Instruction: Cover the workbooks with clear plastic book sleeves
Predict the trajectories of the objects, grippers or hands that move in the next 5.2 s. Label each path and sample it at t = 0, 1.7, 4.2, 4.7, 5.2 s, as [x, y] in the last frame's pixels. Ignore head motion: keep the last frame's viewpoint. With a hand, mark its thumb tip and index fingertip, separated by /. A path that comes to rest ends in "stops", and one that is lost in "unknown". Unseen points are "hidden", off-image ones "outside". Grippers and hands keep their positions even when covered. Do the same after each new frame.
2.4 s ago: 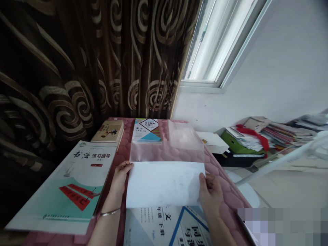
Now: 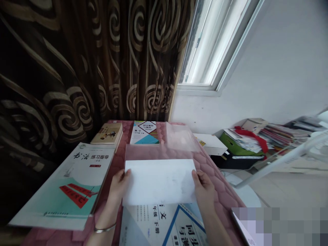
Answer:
clear plastic book sleeve: [159, 156] [158, 159] [156, 162] [157, 163] [159, 162]
left hand: [132, 170]/[130, 174] [130, 175]/[130, 179] [132, 177]/[129, 181] [133, 177]/[129, 181] [132, 175]/[131, 180]
right hand: [193, 171]/[192, 176] [190, 174]/[194, 185] [189, 169]/[190, 177] unknown

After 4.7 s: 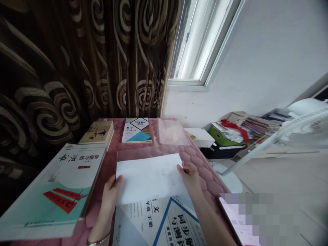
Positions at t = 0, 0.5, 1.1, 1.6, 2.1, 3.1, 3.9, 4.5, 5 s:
blue and white Chinese workbook: [153, 200] [154, 200] [154, 198] [154, 197] [154, 197] [154, 195] stops
clear plastic book sleeve: [149, 159] [151, 159] [151, 159] [152, 159] [151, 160] [151, 160] [150, 161] [152, 163] [153, 164]

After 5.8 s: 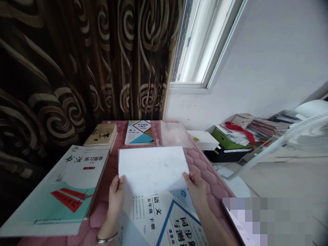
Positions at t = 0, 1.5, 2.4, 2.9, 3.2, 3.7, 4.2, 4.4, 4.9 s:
blue and white Chinese workbook: [156, 194] [155, 195] [156, 199] [157, 198] [158, 199] [158, 199] [150, 199] stops
clear plastic book sleeve: [152, 164] [151, 164] [158, 170] [157, 168] [159, 169] [160, 169] [146, 175] stops
left hand: [126, 177]/[124, 183] [126, 178]/[124, 185] [159, 147]/[163, 145] [168, 143]/[169, 145] [169, 144]/[170, 147] [172, 143]/[172, 144] [180, 182]/[180, 174] [177, 182]/[178, 173] [178, 185]/[179, 174]

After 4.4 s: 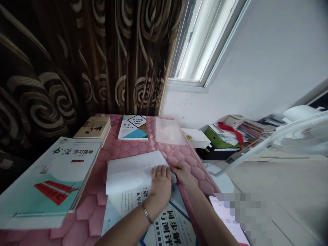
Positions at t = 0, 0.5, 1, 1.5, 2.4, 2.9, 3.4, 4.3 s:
left hand: [167, 177]/[169, 168] [168, 180]/[169, 169] [171, 179]/[167, 168] [170, 172]/[161, 163] [168, 170]/[160, 161] [160, 175]/[156, 165] [110, 179]/[108, 172] [111, 178]/[111, 176]

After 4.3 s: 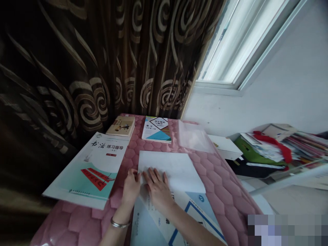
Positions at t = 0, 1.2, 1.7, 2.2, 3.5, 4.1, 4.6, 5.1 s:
blue and white Chinese workbook: [173, 195] [174, 195] [174, 195] [175, 193] [169, 193] [169, 189] stops
clear plastic book sleeve: [168, 167] [169, 167] [169, 167] [170, 165] [171, 164] [175, 161] [165, 163] [164, 164]
right hand: [149, 184]/[144, 172] [148, 185]/[144, 174] [149, 185]/[143, 173] [148, 185]/[146, 172] [179, 186]/[179, 174] [160, 156]/[161, 150] [180, 157]/[185, 153] [176, 158]/[179, 153]

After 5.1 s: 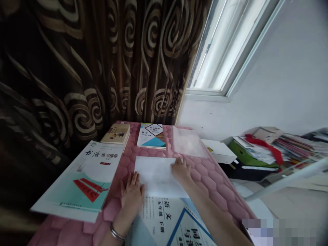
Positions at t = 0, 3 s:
blue and white Chinese workbook: [163, 199] [150, 201]
left hand: [140, 185]/[140, 174] [194, 197]/[185, 181]
right hand: [171, 165]/[174, 159] [183, 171]/[186, 172]

